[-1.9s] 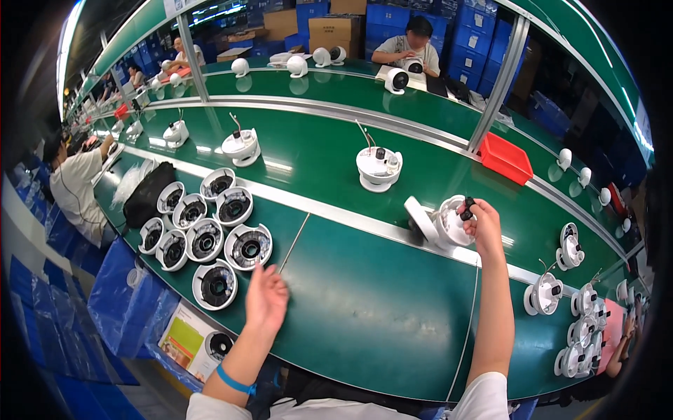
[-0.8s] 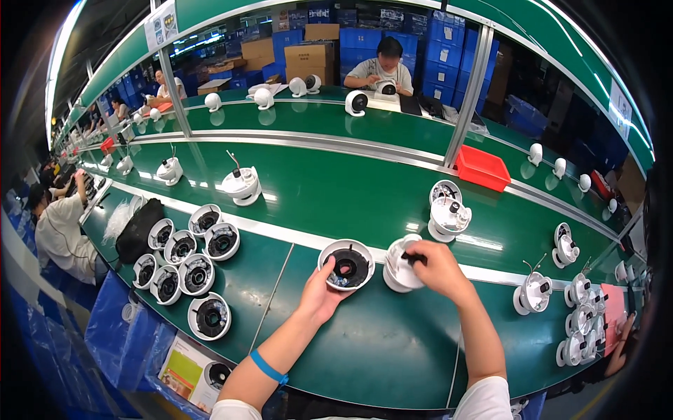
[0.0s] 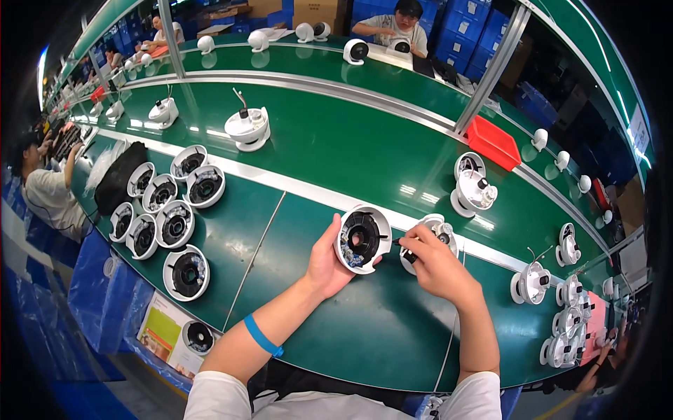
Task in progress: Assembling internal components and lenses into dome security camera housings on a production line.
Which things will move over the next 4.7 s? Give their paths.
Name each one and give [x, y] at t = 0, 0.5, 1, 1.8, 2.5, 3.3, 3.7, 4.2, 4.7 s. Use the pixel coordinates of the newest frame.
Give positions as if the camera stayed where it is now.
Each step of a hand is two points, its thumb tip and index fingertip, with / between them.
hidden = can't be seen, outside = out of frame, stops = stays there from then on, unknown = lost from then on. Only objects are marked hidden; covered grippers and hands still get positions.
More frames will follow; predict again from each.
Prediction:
white camera base with wires: [429, 241] [382, 228] [396, 229] [412, 233] [421, 235] [445, 240] [449, 243] [454, 245] [463, 243]
white dome cover with black insert: [363, 239] [331, 219] [359, 220] [385, 223] [401, 226] [427, 234] [436, 236] [445, 238] [446, 240]
left hand: [334, 214]/[368, 214] [326, 212]/[338, 197] [358, 219]/[361, 200] [391, 236]/[386, 209] [406, 239]/[399, 213] [418, 230]/[416, 215] [431, 240]/[424, 218] [440, 246]/[432, 222] [429, 228]/[433, 220]
right hand: [417, 260]/[402, 246] [351, 249]/[347, 241] [370, 248]/[367, 239] [391, 250]/[393, 248] [404, 251]/[404, 248] [429, 256]/[426, 247] [430, 259]/[429, 250] [435, 260]/[435, 255] [453, 250]/[449, 244]

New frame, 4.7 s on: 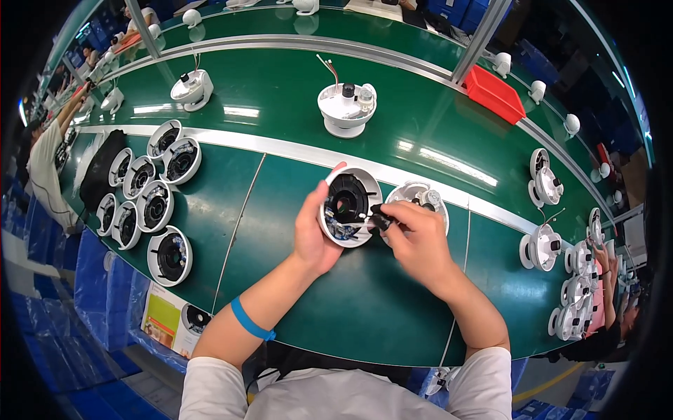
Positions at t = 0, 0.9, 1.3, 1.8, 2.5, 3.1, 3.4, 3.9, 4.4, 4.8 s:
white camera base with wires: [417, 210] [438, 227] [442, 226] [340, 161] [369, 112] stops
white dome cover with black insert: [350, 207] [390, 225] [384, 220] [318, 110] [348, 85] stops
white camera base with wires: [347, 108] [347, 108] [347, 108] [347, 108] [483, 152] [501, 354] [471, 270] [415, 216] [387, 199] [366, 187]
white dome cover with black insert: [169, 256] [169, 256] [169, 256] [169, 256] [95, 371] outside [230, 313] [298, 225] [286, 195] [265, 182]
left hand: [322, 181]/[346, 164] [432, 229]/[428, 193] [423, 217]/[418, 188] [258, 324]/[256, 272] [86, 372]/[42, 312] unknown
right hand: [389, 225]/[379, 213] [429, 255]/[432, 250] [454, 257]/[456, 240] [358, 171]/[333, 127] [592, 190]/[575, 134] unknown

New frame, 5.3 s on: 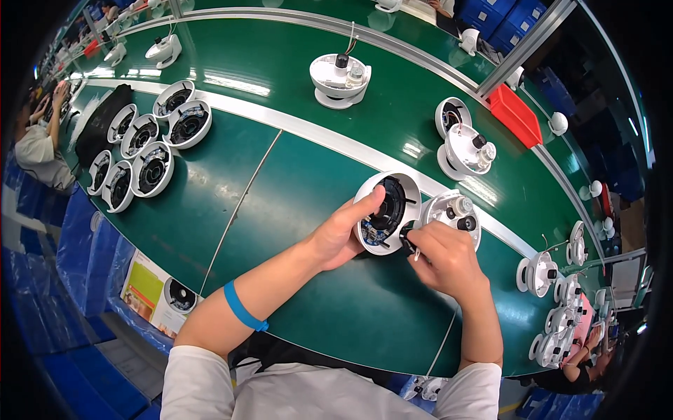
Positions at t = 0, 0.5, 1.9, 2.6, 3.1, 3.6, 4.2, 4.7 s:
white camera base with wires: [450, 222] [443, 215] [426, 204] [416, 195] [409, 188] [395, 186] [380, 185] [298, 173]
white dome cover with black insert: [387, 213] [384, 199] [359, 179] [343, 169] [341, 167] [330, 163] [324, 159] [240, 129]
left hand: [377, 185]/[401, 198] [388, 213]/[396, 168] [361, 185]/[370, 148] [341, 158]/[356, 148] [343, 192]/[352, 140] [322, 147]/[342, 140] [324, 158]/[334, 137] [219, 115]/[250, 114]
right hand: [417, 252]/[413, 238] [394, 238]/[394, 226] [364, 222]/[362, 205] [371, 202]/[362, 182] [366, 191]/[357, 174] [344, 191]/[342, 174] [327, 190]/[326, 185] [283, 174]/[283, 144]

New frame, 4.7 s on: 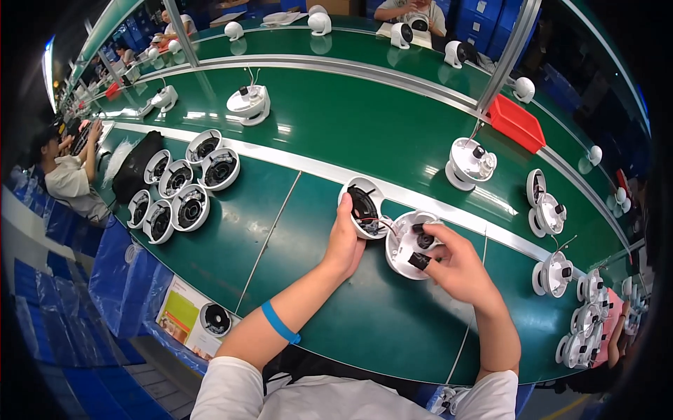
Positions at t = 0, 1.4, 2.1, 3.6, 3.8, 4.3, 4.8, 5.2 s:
white camera base with wires: [416, 245] [315, 120] stops
white dome cover with black insert: [364, 207] [318, 93] stops
white camera base with wires: [470, 164] [365, 225] [355, 212] [334, 199] [338, 200] [338, 202] [346, 209] [346, 206]
white dome cover with black insert: [220, 169] [199, 197] [207, 196] [243, 185] [242, 184] [245, 185] [251, 185] [254, 183]
left hand: [347, 194]/[367, 190] [178, 167]/[190, 173] [184, 163]/[223, 167] [228, 169]/[262, 158] [231, 174]/[261, 158] [236, 176]/[264, 157] [243, 192]/[269, 158] [239, 165]/[268, 160]
right hand: [430, 257]/[425, 231] [318, 247]/[327, 189] [251, 216]/[246, 203] [252, 212]/[239, 197] [253, 213]/[243, 201] [255, 213]/[249, 201] [264, 221]/[260, 209] [280, 204]/[275, 188]

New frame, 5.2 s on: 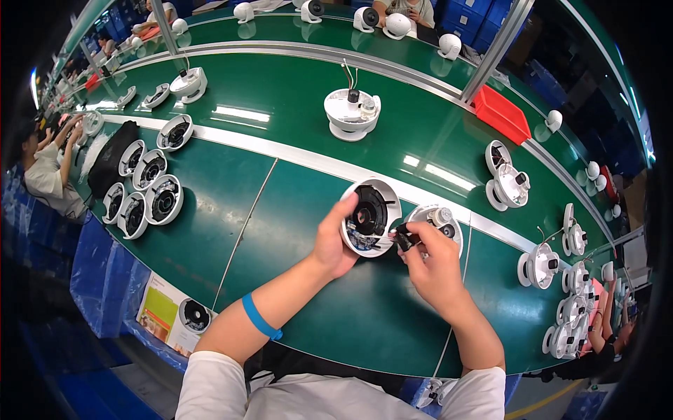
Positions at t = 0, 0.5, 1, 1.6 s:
white camera base with wires: [433, 232] [435, 237] [437, 240] [452, 318]
white dome cover with black insert: [370, 217] [381, 231] [395, 233] [397, 302]
left hand: [352, 194]/[380, 187] [368, 205]/[387, 193] [403, 228]/[401, 195] [411, 328]/[413, 247]
right hand: [408, 246]/[403, 227] [398, 255]/[397, 240] [400, 263]/[400, 258] [395, 335]/[396, 333]

